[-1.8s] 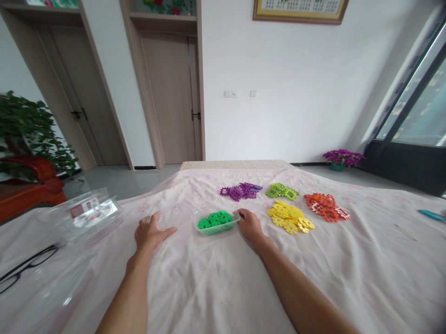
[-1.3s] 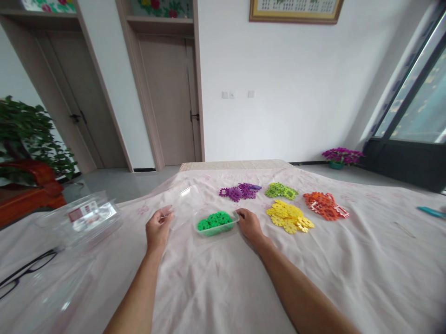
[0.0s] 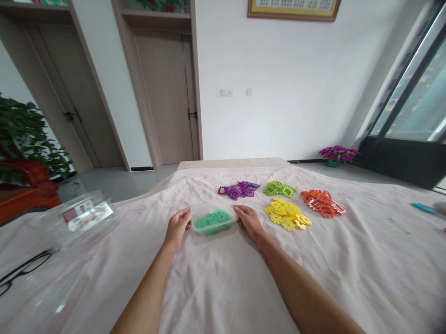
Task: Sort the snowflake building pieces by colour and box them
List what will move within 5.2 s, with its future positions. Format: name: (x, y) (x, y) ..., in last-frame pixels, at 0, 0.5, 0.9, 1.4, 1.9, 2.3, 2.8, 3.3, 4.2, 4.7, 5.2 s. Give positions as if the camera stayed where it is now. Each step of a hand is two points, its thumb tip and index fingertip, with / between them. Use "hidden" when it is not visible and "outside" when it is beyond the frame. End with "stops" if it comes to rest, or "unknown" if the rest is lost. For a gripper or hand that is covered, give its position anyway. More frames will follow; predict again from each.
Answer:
clear plastic box of green snowflake pieces: (213, 222) (213, 222) (213, 222) (213, 222) (215, 222) (211, 220) (165, 201) (162, 203) stops
clear plastic lid: (213, 218) (213, 218) (213, 218) (213, 218) (215, 218) (211, 217) (164, 198) (162, 200) stops
clear plastic box: (53, 299) (53, 299) (53, 299) (53, 299) (53, 299) (53, 299) (53, 299) (53, 299) (53, 299) (53, 299) (49, 309)
left hand: (193, 212)/(192, 209) (195, 213)/(192, 209) (195, 213)/(193, 209) (193, 213)/(193, 207) (206, 226)/(198, 202) (204, 226)/(197, 207) (169, 204)/(149, 199) (162, 216)/(137, 207) (166, 233)/(159, 224) (119, 227)/(109, 226) (100, 221)/(113, 219)
right hand: (235, 207)/(231, 210) (234, 208)/(233, 216) (233, 209)/(229, 212) (234, 209)/(231, 205) (239, 204)/(232, 208) (241, 204)/(233, 207) (238, 208)/(233, 209) (231, 218)/(232, 211) (236, 230)/(236, 220) stops

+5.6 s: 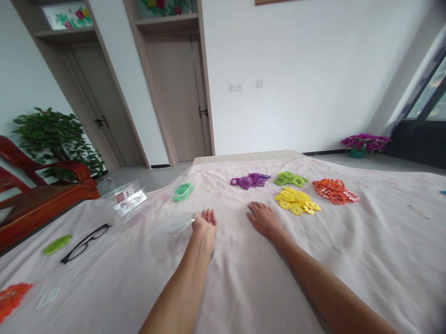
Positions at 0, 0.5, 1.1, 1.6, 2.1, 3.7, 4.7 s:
clear plastic box: (180, 228) (233, 207) (231, 208) (234, 203) (241, 204) (246, 209) (249, 212)
clear lid with red and white label: hidden hidden (231, 212) (234, 205) (245, 195) (244, 198) (243, 194)
left hand: (198, 214)/(204, 210) (257, 216)/(259, 218) (207, 191)/(207, 189) (224, 200)/(220, 189) (234, 212)/(225, 192) (241, 213)/(232, 195) (244, 217)/(237, 199)
right hand: (249, 213)/(248, 206) (254, 215)/(251, 205) (246, 212)/(243, 195) (249, 207)/(246, 204) unknown

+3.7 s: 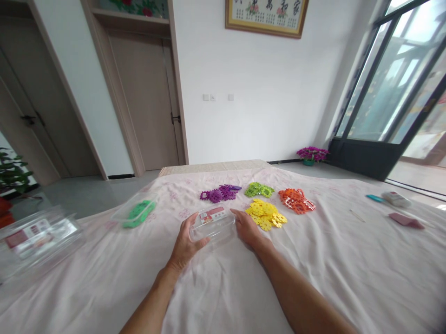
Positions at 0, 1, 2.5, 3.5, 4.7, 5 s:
small bunch of yellow snowflake pieces: hidden (259, 210) (218, 233) (218, 233) hidden hidden
right hand: (238, 221)/(230, 211) (257, 209)/(254, 207) (262, 210)/(262, 201) (260, 212)/(263, 206) (250, 210)/(250, 203) (246, 210)/(247, 205)

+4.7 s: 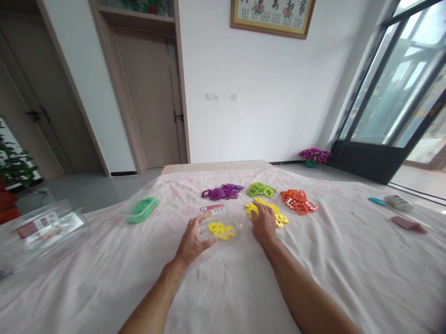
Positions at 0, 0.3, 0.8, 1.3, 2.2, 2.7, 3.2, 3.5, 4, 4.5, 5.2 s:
pile of yellow snowflake pieces: (267, 213) (267, 213) (267, 213) (267, 213) (267, 213) (267, 213) (267, 213) (263, 214) (252, 213) stops
small bunch of yellow snowflake pieces: hidden hidden (247, 210) (236, 207) hidden hidden hidden hidden hidden hidden hidden
right hand: (253, 210)/(252, 202) (248, 210)/(249, 204) (250, 210)/(247, 207) (240, 207)/(236, 207) (248, 213)/(247, 213) (248, 206)/(243, 203) (246, 206)/(241, 200) (269, 206)/(272, 203) (256, 210)/(255, 207) (246, 220)/(247, 209) (249, 214)/(249, 213)

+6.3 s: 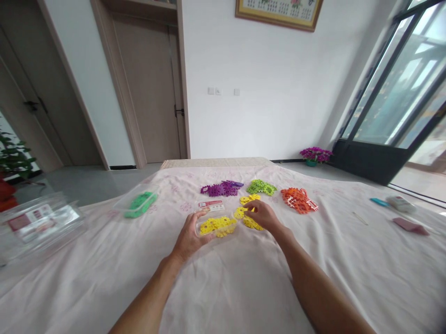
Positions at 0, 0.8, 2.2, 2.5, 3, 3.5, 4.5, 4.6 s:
right hand: (246, 212)/(244, 209) (248, 221)/(247, 217) (240, 216)/(241, 205) (238, 220)/(237, 214) (238, 220)/(237, 213) (245, 216)/(241, 209) (244, 212)/(239, 207) (247, 207)/(243, 201)

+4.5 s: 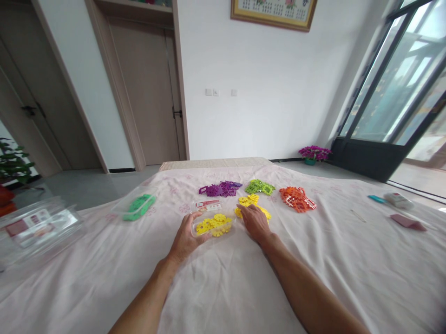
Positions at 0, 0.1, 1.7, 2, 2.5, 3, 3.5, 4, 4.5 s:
yellow snowflake piece: hidden hidden (266, 212) (265, 214) (266, 210) (231, 215) hidden hidden hidden
right hand: (242, 212)/(237, 207) (245, 207)/(241, 201) (264, 216)/(264, 213) (263, 219)/(268, 218) (264, 209)/(268, 210) (233, 212)/(233, 207) (259, 214)/(260, 210) (258, 228)/(257, 221) (256, 221)/(255, 217)

